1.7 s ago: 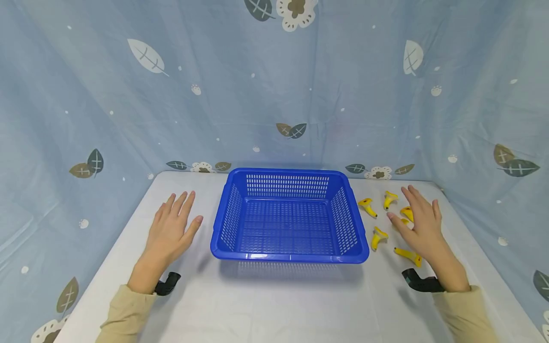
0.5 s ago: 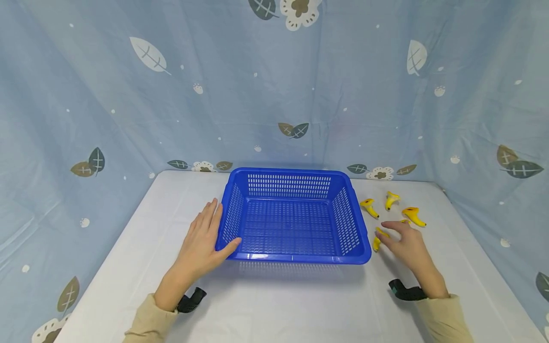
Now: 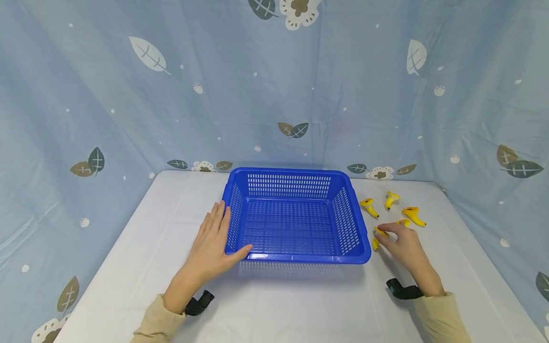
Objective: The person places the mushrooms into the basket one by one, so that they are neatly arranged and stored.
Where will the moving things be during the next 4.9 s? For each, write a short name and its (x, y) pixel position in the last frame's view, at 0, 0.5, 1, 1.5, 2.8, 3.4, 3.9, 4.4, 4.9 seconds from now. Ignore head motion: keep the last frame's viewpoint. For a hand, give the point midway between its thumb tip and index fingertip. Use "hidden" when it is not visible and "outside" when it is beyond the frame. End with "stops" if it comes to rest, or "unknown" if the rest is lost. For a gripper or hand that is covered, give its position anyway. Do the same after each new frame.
yellow toy mushroom: (377, 240) (377, 240) (378, 239) (379, 238) (375, 206) (351, 190) (324, 180) (296, 176) (276, 176)
right hand: (378, 233) (379, 232) (380, 232) (380, 231) (378, 199) (353, 182) (323, 172) (296, 168) (275, 170)

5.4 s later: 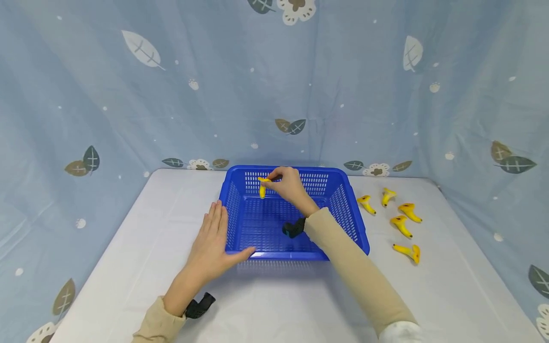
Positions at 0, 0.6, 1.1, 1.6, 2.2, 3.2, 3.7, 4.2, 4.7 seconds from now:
yellow toy mushroom: (262, 187) (262, 203) stops
right hand: (262, 183) (260, 200) (260, 204) (258, 204) (258, 201) (279, 175) (317, 160) (373, 156) (374, 183)

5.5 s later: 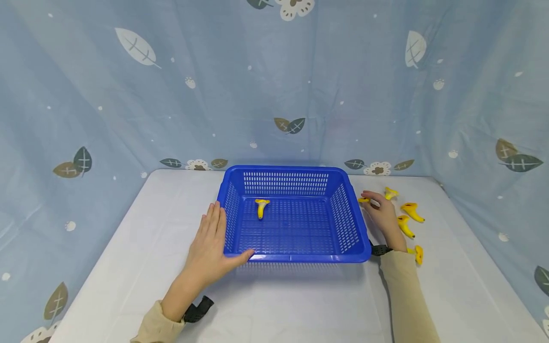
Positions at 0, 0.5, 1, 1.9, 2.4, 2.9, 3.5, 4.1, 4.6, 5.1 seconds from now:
yellow toy mushroom: (365, 201) (365, 204) (367, 207) (366, 210) (370, 205) (375, 197) (375, 181) (358, 170) (333, 168) (309, 172)
right hand: (364, 199) (366, 203) (366, 206) (365, 206) (368, 201) (376, 192) (374, 176) (356, 165) (330, 164) (304, 169)

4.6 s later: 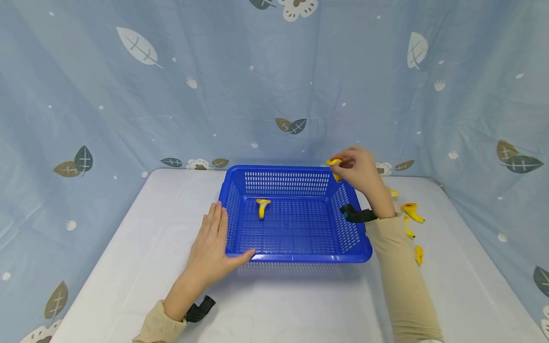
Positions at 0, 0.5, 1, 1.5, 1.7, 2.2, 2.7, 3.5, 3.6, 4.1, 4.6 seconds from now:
yellow toy mushroom: (335, 169) (311, 172) (295, 176) (288, 186) (287, 190) (286, 201) (285, 206) stops
right hand: (331, 165) (306, 169) (291, 173) (286, 182) (285, 188) (284, 199) (283, 204) (283, 205) (283, 205) (286, 197) (290, 187)

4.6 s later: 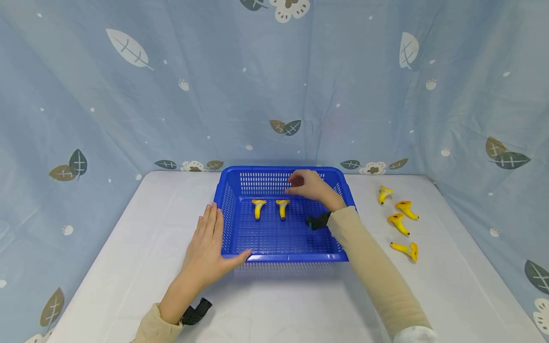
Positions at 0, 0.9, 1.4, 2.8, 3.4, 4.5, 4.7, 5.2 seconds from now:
right hand: (285, 187) (313, 169) (352, 166) (394, 214) (396, 222) (395, 219) (395, 216) (392, 210)

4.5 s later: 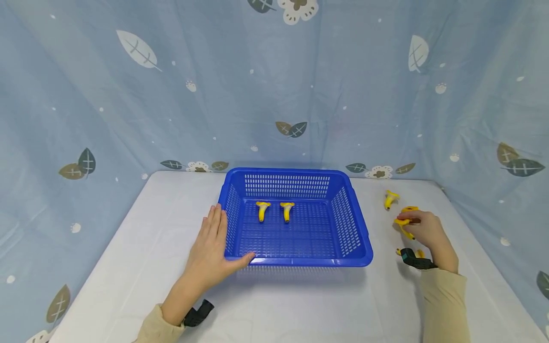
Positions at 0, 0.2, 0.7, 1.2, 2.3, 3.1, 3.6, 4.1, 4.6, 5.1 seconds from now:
yellow toy mushroom: (404, 227) (403, 225) (401, 219) (399, 213) (385, 186) (356, 164) (327, 163) (309, 177) (307, 184) (311, 197)
right hand: (401, 224) (401, 222) (399, 216) (398, 207) (384, 180) (354, 159) (323, 159) (304, 173) (304, 181) (306, 195)

